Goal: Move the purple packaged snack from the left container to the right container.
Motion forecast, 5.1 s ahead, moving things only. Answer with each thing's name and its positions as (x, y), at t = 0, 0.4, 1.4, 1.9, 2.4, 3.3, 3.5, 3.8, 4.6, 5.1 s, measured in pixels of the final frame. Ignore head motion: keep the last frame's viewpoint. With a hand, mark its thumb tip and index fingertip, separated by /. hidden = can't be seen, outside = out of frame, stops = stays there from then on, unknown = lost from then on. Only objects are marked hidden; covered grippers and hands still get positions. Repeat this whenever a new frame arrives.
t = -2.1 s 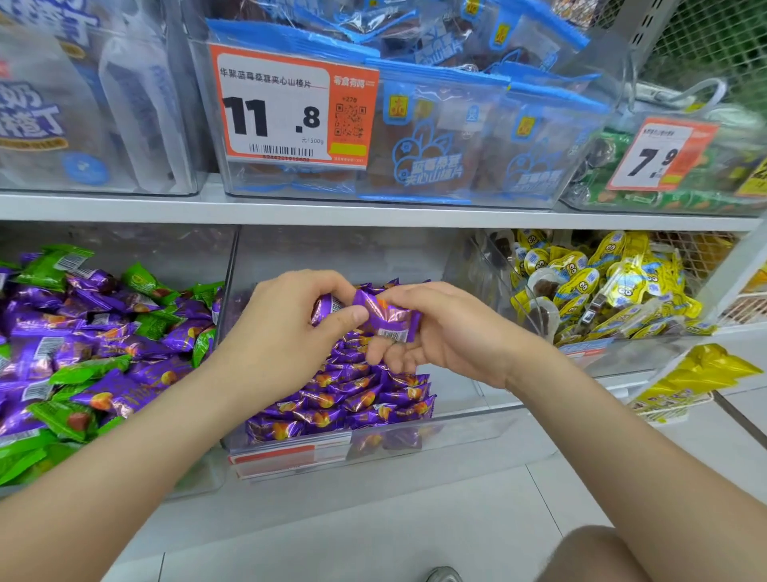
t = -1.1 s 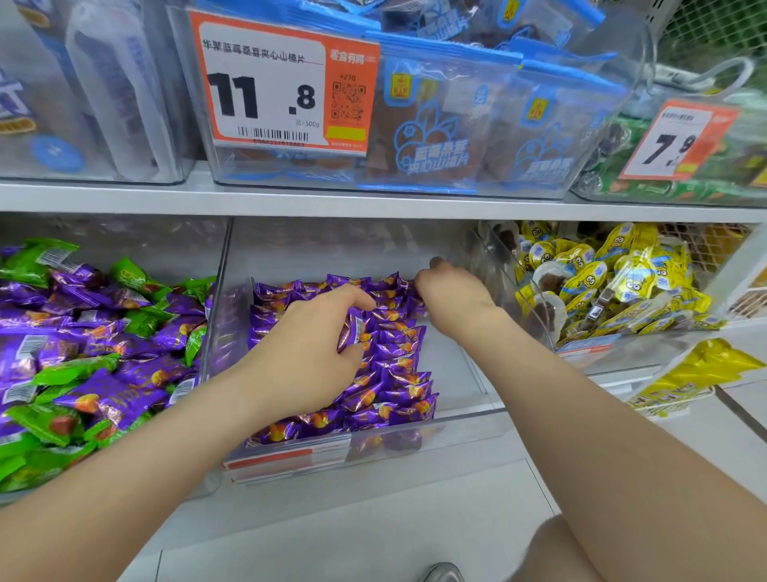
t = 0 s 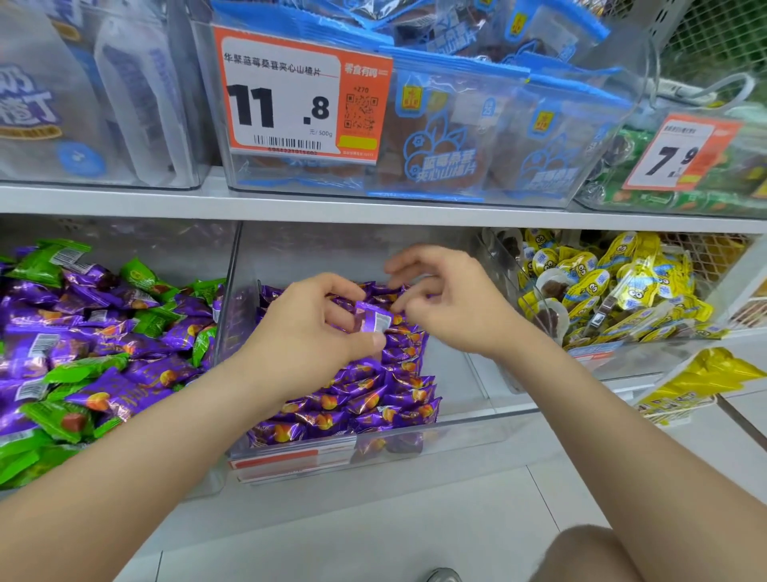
purple snack packet: (373, 320) (392, 319) (427, 317) (425, 319) hidden hidden hidden hidden hidden hidden
purple snack packet: hidden hidden hidden hidden hidden hidden hidden (117, 321) (438, 319) (430, 331)
purple snack packet: hidden hidden hidden hidden hidden (109, 381) (81, 377) (64, 353) (329, 341) (357, 357)
left hand: (386, 336)/(366, 296) (395, 322)/(393, 315) (376, 371)/(377, 370) (373, 372)/(374, 369) (352, 349)/(369, 346) (98, 405)/(89, 380) (75, 406)/(50, 366) (102, 388)/(72, 342) (339, 356)/(349, 335) (358, 369)/(375, 353)
right hand: (417, 301)/(390, 275) (398, 336)/(388, 330) (450, 331)/(430, 318) (442, 325)/(437, 314) (419, 296)/(399, 292) (171, 388)/(154, 363) (173, 363)/(149, 349) (152, 295)/(105, 280) (453, 322)/(455, 306) (451, 330)/(426, 320)

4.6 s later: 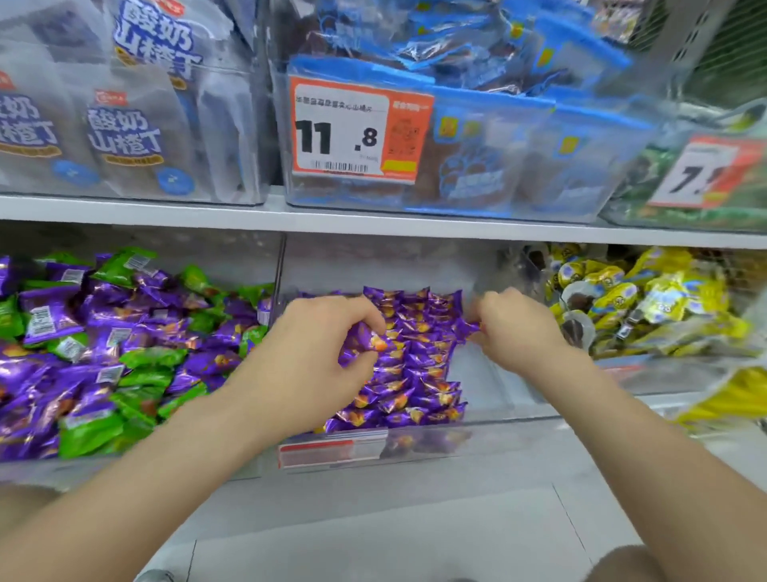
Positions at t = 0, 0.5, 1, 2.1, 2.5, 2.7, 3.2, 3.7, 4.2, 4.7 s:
purple snack packet: (366, 341) (390, 358) (424, 344) (454, 329) hidden hidden hidden hidden hidden hidden
purple snack packet: hidden hidden hidden hidden hidden hidden hidden (208, 322) (276, 308) (385, 316)
purple snack packet: hidden hidden hidden hidden hidden hidden (207, 320) (194, 331) (211, 309) (333, 314)
left hand: (374, 355)/(384, 336) (390, 369)/(406, 354) (432, 362)/(417, 337) (399, 368)/(409, 365) (226, 325)/(254, 308) (169, 405)/(197, 345) (194, 375)/(202, 328) (179, 333)/(179, 334) (239, 331)/(258, 273) (357, 319)/(359, 301)
right hand: (478, 331)/(480, 316) (477, 339)/(452, 329) (427, 360)/(415, 338) (458, 332)/(457, 324) (311, 335)/(287, 341) (278, 329)/(250, 329) (235, 359)/(220, 351) (222, 332)/(209, 324) (305, 318)/(281, 294) (385, 320)/(373, 306)

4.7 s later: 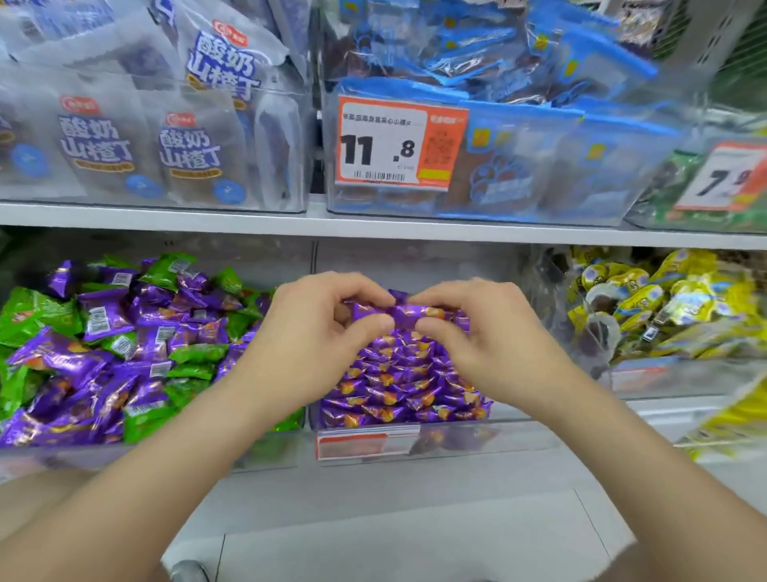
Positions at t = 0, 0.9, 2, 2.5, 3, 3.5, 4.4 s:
purple snack packet: (417, 317) (486, 359) hidden hidden hidden hidden hidden
purple snack packet: (369, 314) (432, 361) (495, 376) hidden hidden hidden hidden
purple snack packet: hidden hidden hidden hidden (223, 365) (227, 373) (273, 339)
left hand: (391, 319)/(393, 302) (426, 360)/(444, 339) (426, 380)/(430, 386) (240, 368)/(257, 340) (192, 409)/(195, 342) (175, 398)/(181, 338) (242, 320)/(259, 332)
right hand: (417, 320)/(405, 307) (489, 348)/(496, 353) (498, 381)/(498, 367) (346, 352)/(322, 352) (269, 369)/(249, 358) (218, 407)/(237, 360) (243, 314)/(272, 250)

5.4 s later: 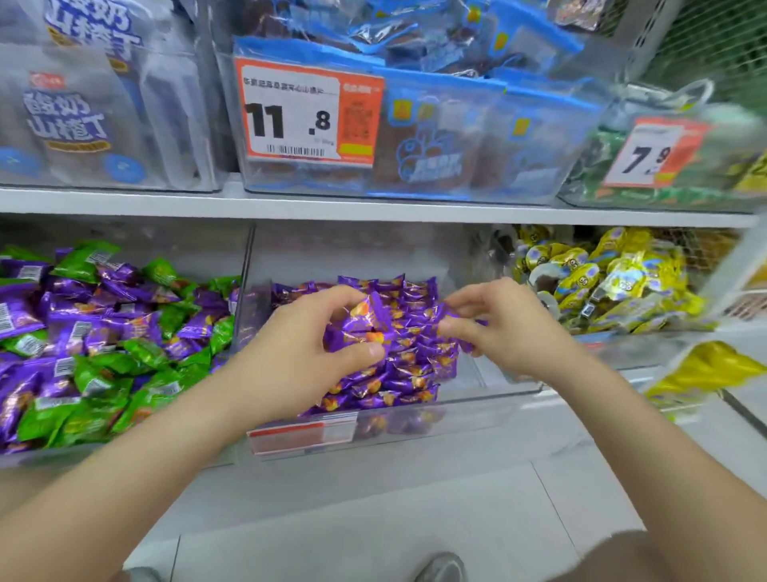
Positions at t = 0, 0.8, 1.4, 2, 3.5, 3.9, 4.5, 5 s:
purple snack packet: (453, 326) (450, 349) hidden hidden hidden hidden hidden hidden
purple snack packet: (360, 341) (381, 366) (453, 365) (451, 372) hidden hidden hidden hidden
purple snack packet: (364, 316) (384, 338) (385, 333) (391, 364) (451, 386) (450, 386) hidden hidden
left hand: (382, 346)/(372, 317) (402, 367)/(383, 332) (400, 353)/(387, 332) (394, 374)/(401, 354) (411, 392)/(413, 400) (410, 394)/(411, 404) (186, 298)/(187, 309) (41, 335)/outside
right hand: (435, 325)/(441, 304) (460, 373)/(458, 360) (449, 352)/(443, 345) (469, 387)/(460, 380) (468, 395)/(455, 381) (473, 384)/(453, 381) (265, 335)/(234, 333) (106, 319)/(109, 300)

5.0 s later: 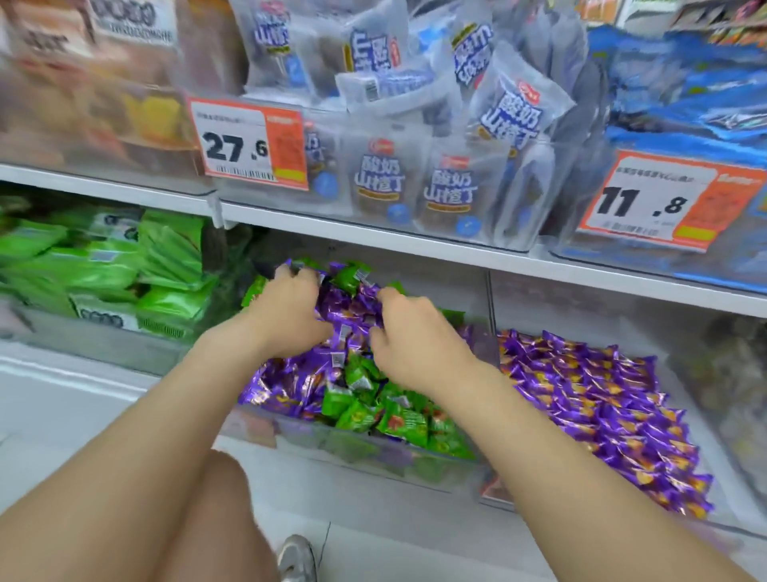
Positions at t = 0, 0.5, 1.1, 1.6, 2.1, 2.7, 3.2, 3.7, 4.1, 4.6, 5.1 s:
purple snack packet: hidden hidden (387, 309) (406, 334) (410, 326) (539, 340) (523, 324) (498, 325) (506, 325) stops
purple snack packet: hidden hidden (342, 317) (354, 343) (382, 343) (473, 335) (474, 330) (467, 333) (478, 328) (542, 334) (504, 330)
purple snack packet: hidden hidden hidden hidden hidden (454, 353) (458, 351) (452, 355) (461, 349) (473, 322) (470, 322)
purple snack packet: hidden hidden hidden hidden (374, 307) (437, 317) (440, 316) (432, 320) (440, 315) stops
left hand: (329, 332)/(308, 299) (332, 310)/(342, 266) (318, 335)/(351, 324) (364, 354)/(373, 345) (384, 322)/(411, 310) (468, 324)/(472, 315) (475, 319)/(455, 297) (466, 322)/(449, 304) (474, 320)/(468, 310) (482, 324)/(475, 305) (474, 324)/(463, 310)
right hand: (384, 333)/(385, 318) (325, 327)/(354, 312) (370, 337)/(381, 325) (394, 344)/(397, 325) (409, 319)/(424, 315) (538, 344)/(536, 326) (521, 330)/(524, 315) (511, 327)/(501, 312) (530, 313)/(514, 314) (542, 333)/(552, 322) (501, 330)/(502, 320)

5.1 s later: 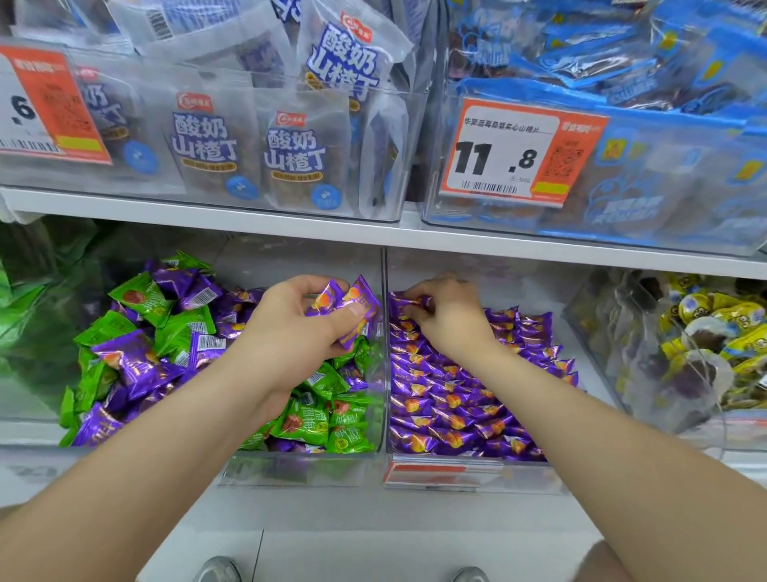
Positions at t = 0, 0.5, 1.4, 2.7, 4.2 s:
purple snack packet: (358, 304) (381, 297) (410, 309) hidden hidden
purple snack packet: (326, 299) (339, 296) (360, 306) (437, 323) hidden
left hand: (361, 305)/(351, 291) (376, 305)/(367, 291) (366, 318)/(369, 296) (360, 331)/(367, 325) (239, 375)/(226, 321)
right hand: (407, 305)/(407, 295) (412, 273)/(401, 289) (409, 322)/(415, 301) (435, 324)/(435, 315) (264, 355)/(276, 323)

